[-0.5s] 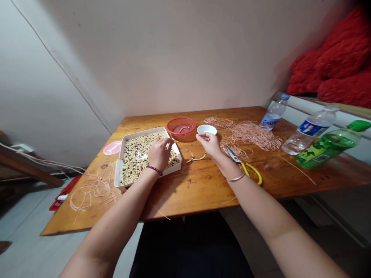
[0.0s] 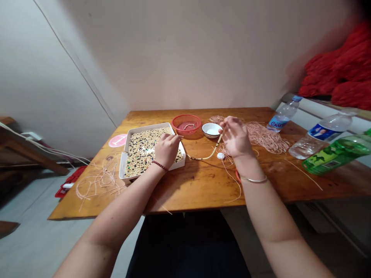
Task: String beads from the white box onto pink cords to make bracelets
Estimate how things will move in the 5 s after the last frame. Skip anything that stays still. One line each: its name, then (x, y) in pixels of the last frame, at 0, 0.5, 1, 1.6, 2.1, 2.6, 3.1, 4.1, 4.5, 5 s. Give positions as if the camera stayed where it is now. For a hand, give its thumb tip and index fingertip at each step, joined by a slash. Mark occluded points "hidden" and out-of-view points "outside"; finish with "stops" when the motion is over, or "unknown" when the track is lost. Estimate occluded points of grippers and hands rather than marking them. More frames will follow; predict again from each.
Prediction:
beaded pink cord bracelet: (208, 158) (205, 151) (197, 156) stops
left hand: (181, 140)/(182, 139) (180, 139)/(182, 135) (191, 147)/(192, 143) (191, 148)/(192, 149) (188, 144)/(187, 145) (189, 147)/(190, 142) (189, 147)/(190, 144) (192, 149)/(194, 146) (192, 151)/(194, 149) (192, 149)/(191, 142)
right hand: (229, 119)/(224, 118) (229, 119)/(228, 119) (195, 147)/(194, 136) (192, 150)/(191, 145) (191, 146)/(189, 146) (191, 148)/(188, 150) (190, 148)/(191, 153) (193, 141)/(190, 144) (190, 142)/(188, 145) (190, 142)/(187, 148)

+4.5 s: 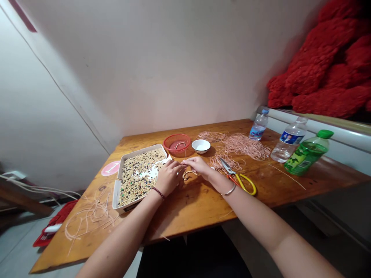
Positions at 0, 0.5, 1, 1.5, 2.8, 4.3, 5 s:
left hand: (184, 170)/(187, 168) (185, 168)/(183, 161) (182, 166)/(181, 166) (183, 169)/(182, 171) (179, 167)/(179, 169) (176, 163)/(176, 164) (175, 164)/(176, 165)
right hand: (182, 161)/(181, 165) (182, 162)/(180, 167) (182, 161)/(181, 165) (180, 163)/(179, 168) (181, 165)/(179, 168) (190, 151)/(189, 153) (192, 151)/(190, 152)

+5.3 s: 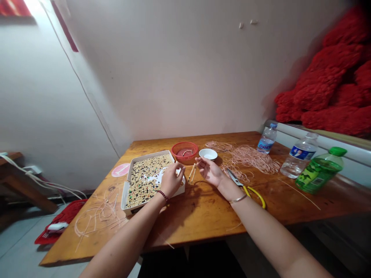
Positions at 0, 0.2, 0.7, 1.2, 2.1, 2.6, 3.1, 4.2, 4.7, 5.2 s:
beaded pink cord bracelet: (192, 174) (195, 177) (191, 177) (190, 172) (192, 174) (196, 183) (194, 186) (195, 187) (195, 187) (195, 181)
right hand: (201, 158)/(200, 158) (198, 161)/(196, 162) (197, 162)/(195, 165) (200, 159)/(200, 162) (202, 157)/(201, 158) (191, 170)/(190, 173) (190, 179)/(195, 184) (188, 178)/(190, 182) (188, 174)/(190, 181) (193, 165)/(190, 171)

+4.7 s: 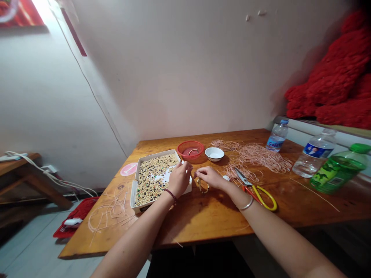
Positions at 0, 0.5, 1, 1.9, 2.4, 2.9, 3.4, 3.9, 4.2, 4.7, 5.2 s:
left hand: (191, 168)/(191, 169) (196, 170)/(194, 171) (199, 174)/(200, 172) (201, 173)/(198, 168) (203, 173)/(199, 174) (199, 171)/(199, 174) (198, 174)/(196, 175) (199, 175)/(198, 176) (198, 173)/(200, 174) (199, 169)/(197, 173) (196, 166)/(195, 169)
right hand: (195, 173)/(196, 180) (199, 163)/(196, 169) (199, 163)/(196, 169) (198, 166)/(195, 170) (198, 166)/(194, 172) (197, 166)/(193, 171) (198, 164)/(195, 170) (197, 166)/(194, 172) (199, 163)/(195, 168) (201, 162)/(196, 167) (203, 159)/(198, 165)

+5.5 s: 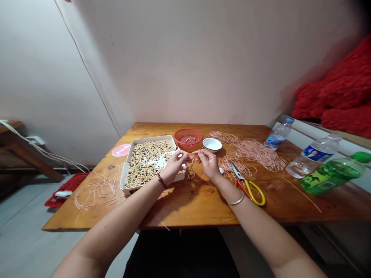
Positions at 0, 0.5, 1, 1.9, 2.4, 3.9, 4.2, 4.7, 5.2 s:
beaded pink cord bracelet: (191, 169) (194, 168) (194, 167) (191, 163) (192, 161) (193, 171) (194, 171) stops
left hand: (190, 153)/(187, 157) (190, 152)/(186, 156) (191, 154)/(187, 159) (187, 151)/(182, 156) (186, 151)/(183, 155) (189, 153)/(187, 153) (190, 152)/(188, 154) (196, 166)/(194, 161) (191, 158)/(190, 159)
right hand: (198, 151)/(193, 155) (198, 151)/(195, 156) (200, 149)/(197, 155) (205, 146)/(205, 151) (206, 145)/(206, 151) (189, 165)/(186, 164) (190, 160)/(188, 167) (195, 156)/(197, 162) (195, 156)/(192, 160)

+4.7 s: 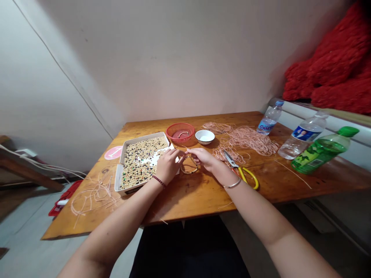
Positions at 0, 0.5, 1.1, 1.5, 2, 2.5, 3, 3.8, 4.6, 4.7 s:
left hand: (188, 160)/(185, 156) (182, 153)/(181, 155) (182, 151)/(177, 153) (181, 152)/(178, 152) (186, 155)/(184, 155) (186, 156)/(187, 154) (181, 152)/(184, 153) (186, 156)/(183, 152) stops

